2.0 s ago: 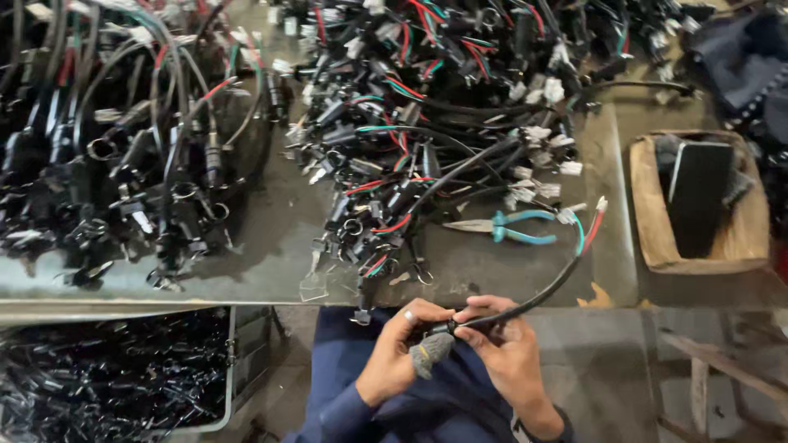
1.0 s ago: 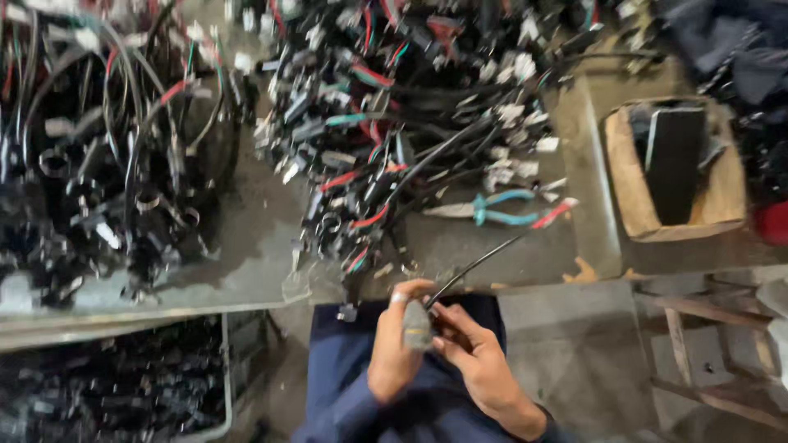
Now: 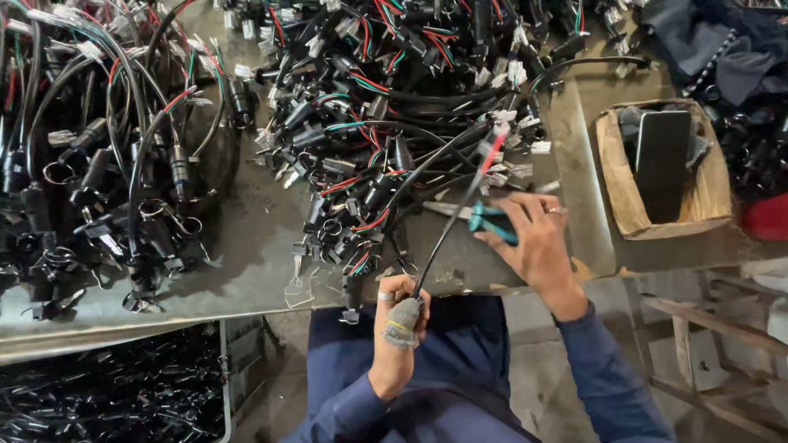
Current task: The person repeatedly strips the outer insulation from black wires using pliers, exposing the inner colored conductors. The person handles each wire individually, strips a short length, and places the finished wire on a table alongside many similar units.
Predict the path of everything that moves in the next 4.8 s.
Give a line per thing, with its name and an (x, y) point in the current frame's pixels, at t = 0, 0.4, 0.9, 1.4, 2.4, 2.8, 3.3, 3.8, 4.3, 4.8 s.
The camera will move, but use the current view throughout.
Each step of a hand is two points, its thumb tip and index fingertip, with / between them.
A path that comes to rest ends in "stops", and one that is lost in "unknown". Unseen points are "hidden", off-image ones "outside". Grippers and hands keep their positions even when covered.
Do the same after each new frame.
teal-handled needle-nose pliers: (475, 218) (466, 323) (459, 329) (452, 331) (432, 340) (431, 334) (447, 240) stops
black key switch with cable: (433, 255) (453, 264) (469, 305) (431, 276) (424, 280) (429, 283) (287, 247) hidden hidden hidden
black key switch with cable: (361, 265) (361, 265) (361, 265) (361, 265) (361, 265) (361, 265) (361, 265) (346, 182) (449, 315) (489, 328)
left hand: (417, 300)/(410, 287) (409, 284)/(428, 280) (430, 345)/(427, 308) (422, 336)/(415, 321) (397, 347)/(391, 318) (405, 361)/(400, 315) (293, 262)/(275, 211) (332, 209)/(336, 185) (436, 346)/(442, 338) (455, 368)/(463, 343)
right hand: (482, 237)/(499, 205) (476, 362)/(465, 322) (472, 331)/(452, 305) (480, 346)/(458, 314) (445, 361)/(438, 338) (448, 350)/(438, 330) (467, 273)/(466, 238) (370, 302)/(342, 279) (525, 229)/(465, 223) (582, 265)/(550, 282)

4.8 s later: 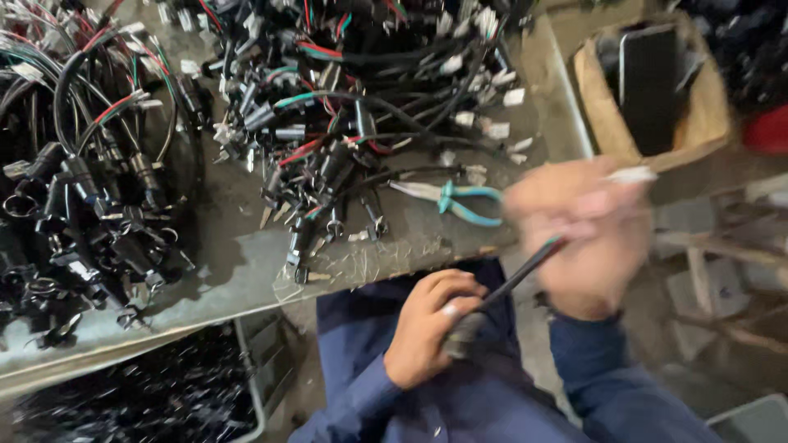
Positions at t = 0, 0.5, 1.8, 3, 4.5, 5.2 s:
teal-handled needle-nose pliers: (447, 197) (447, 197) (447, 197) (478, 313) (450, 301) (447, 306)
black key switch with cable: (505, 290) (466, 267) (447, 244) (440, 233) (429, 245) (424, 246)
left hand: (470, 333)/(477, 309) (433, 313)/(439, 296) (423, 292)/(418, 267) (400, 265)/(419, 253) (411, 319)/(402, 292) (418, 313)/(409, 284)
right hand: (607, 217)/(569, 239) (471, 270)/(457, 270) (439, 322)/(428, 291) (493, 335)/(485, 301) (471, 312)/(461, 288) (466, 319)/(454, 296)

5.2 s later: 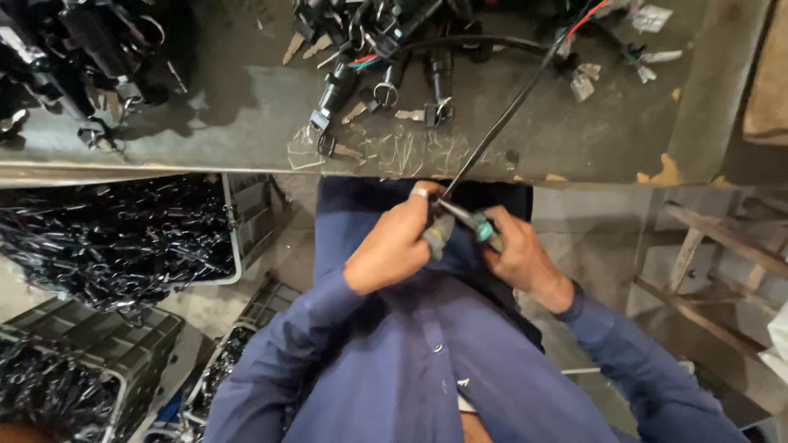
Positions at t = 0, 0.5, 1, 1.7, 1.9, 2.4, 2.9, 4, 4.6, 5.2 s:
teal-handled needle-nose pliers: (480, 226) (486, 223) (529, 136) (583, 85) (583, 85) (583, 85) (583, 85) (583, 85) (583, 85) (578, 96)
black key switch with cable: (406, 49) (406, 49) (406, 49) (449, 156) (516, 182) (562, 236) (502, 213) (522, 178) (534, 167) (519, 161)
left hand: (449, 226)/(448, 190) (432, 229)/(438, 162) (150, 51)/outside (420, 194)/(433, 176) (456, 230)/(459, 205) (504, 266)/(516, 241) (464, 246)/(477, 219) (472, 210)/(464, 175) (488, 222)/(488, 177) (477, 212)/(465, 181)
right hand: (486, 244)/(482, 217) (486, 242)/(487, 213) (525, 174)/(546, 126) (572, 104)/(518, 99) (733, 68)/(722, 59) outside/(722, 199) (548, 194)/(535, 183) (490, 217)/(499, 185) (494, 230)/(491, 204) (572, 130)/(616, 89)

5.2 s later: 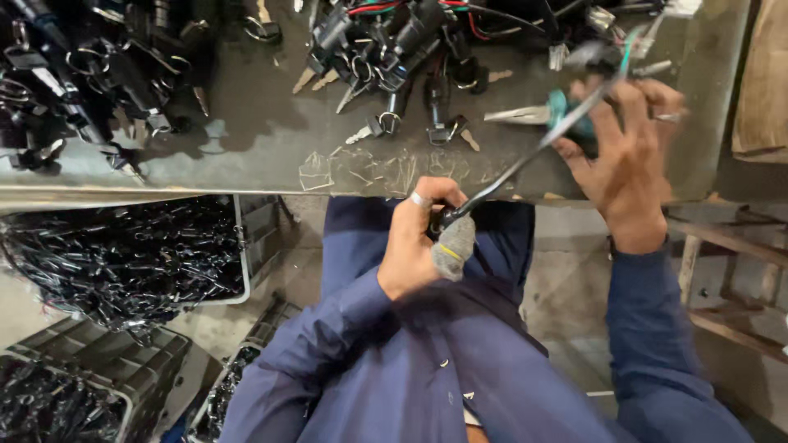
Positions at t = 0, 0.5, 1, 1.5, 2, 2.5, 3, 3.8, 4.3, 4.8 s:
teal-handled needle-nose pliers: (557, 116) (481, 245) (497, 234) (475, 239) (469, 238) (469, 235) (456, 244) (462, 248) (468, 247) (524, 118)
black key switch with cable: (505, 176) (485, 209) (475, 194) (464, 178) (461, 176) (472, 176) (467, 177) (473, 187) (473, 175) hidden
left hand: (467, 224)/(454, 195) (449, 208)/(461, 192) (444, 242)/(453, 207) (431, 248)/(431, 208) (434, 238)/(427, 223) (414, 234)/(414, 209) (408, 238)/(411, 202) (432, 251)/(432, 207) (429, 264)/(424, 204) outside
right hand: (552, 146)/(591, 109) (483, 280)/(478, 229) (511, 261)/(493, 208) (494, 268)/(475, 217) (491, 257)/(480, 225) (477, 252)/(474, 229) (461, 264)/(460, 237) (463, 264)/(456, 234) (478, 269)/(466, 234) (518, 159)/(540, 114)

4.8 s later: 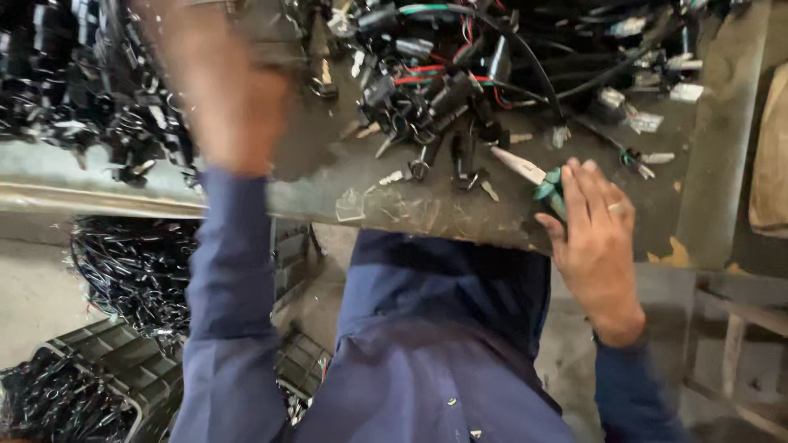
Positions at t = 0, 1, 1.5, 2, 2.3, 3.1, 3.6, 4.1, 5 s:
teal-handled needle-nose pliers: (548, 186) (586, 151) stops
black key switch with cable: (480, 16) (543, 286) (573, 306) (549, 274) (555, 283) (558, 243) (572, 270) (576, 276) (529, 221)
left hand: (284, 70)/(266, 19) (515, 310)/(524, 290) (507, 325)/(522, 304) (498, 300)/(502, 286) (504, 298)/(505, 289) (499, 286)/(501, 272) (495, 298)/(501, 270) (490, 321)/(508, 290) (489, 272)/(489, 242)
right hand: (543, 221)/(563, 183) (693, 212)/(627, 216) outside/(786, 289) (725, 245)/(642, 201) (687, 272)/(638, 252) (518, 274)/(515, 256) (518, 271)/(539, 250) (519, 288)/(533, 238) (486, 289)/(487, 254)

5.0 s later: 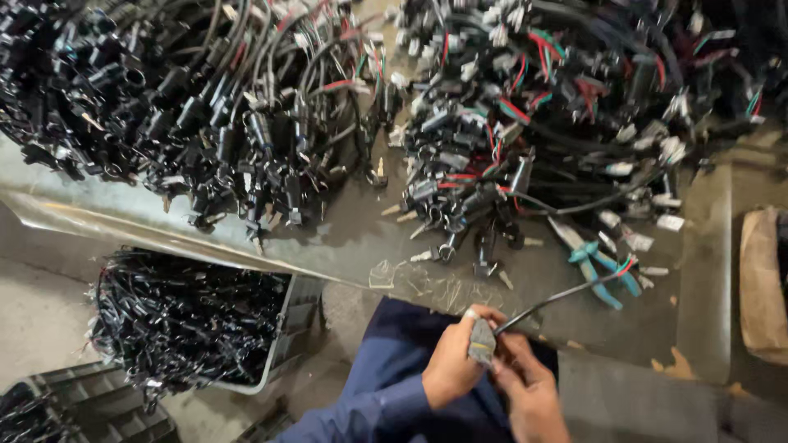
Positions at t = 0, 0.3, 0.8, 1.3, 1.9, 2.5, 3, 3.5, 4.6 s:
teal-handled needle-nose pliers: (584, 253) (584, 253) (595, 256) (516, 383) (531, 382) (516, 382) (509, 392) (506, 399) (511, 398)
black key switch with cable: (536, 308) (558, 354) (521, 286) (523, 295) (547, 348) (517, 319) (516, 325) (521, 327) (528, 341)
left hand: (500, 348)/(502, 320) (525, 379)/(525, 350) (493, 331)/(488, 313) (479, 322)/(488, 310) (497, 366)/(503, 331) (485, 368)/(481, 351) (468, 367)/(473, 344) (468, 360)/(474, 337) (500, 402)/(513, 359)
right hand: (493, 371)/(495, 337) (513, 384)/(511, 363) (575, 283)/(612, 258) (514, 409)/(520, 372) (539, 399)/(535, 360) (532, 417)/(521, 368) (513, 409)/(516, 383) (501, 413)/(508, 392) (486, 402)/(486, 371)

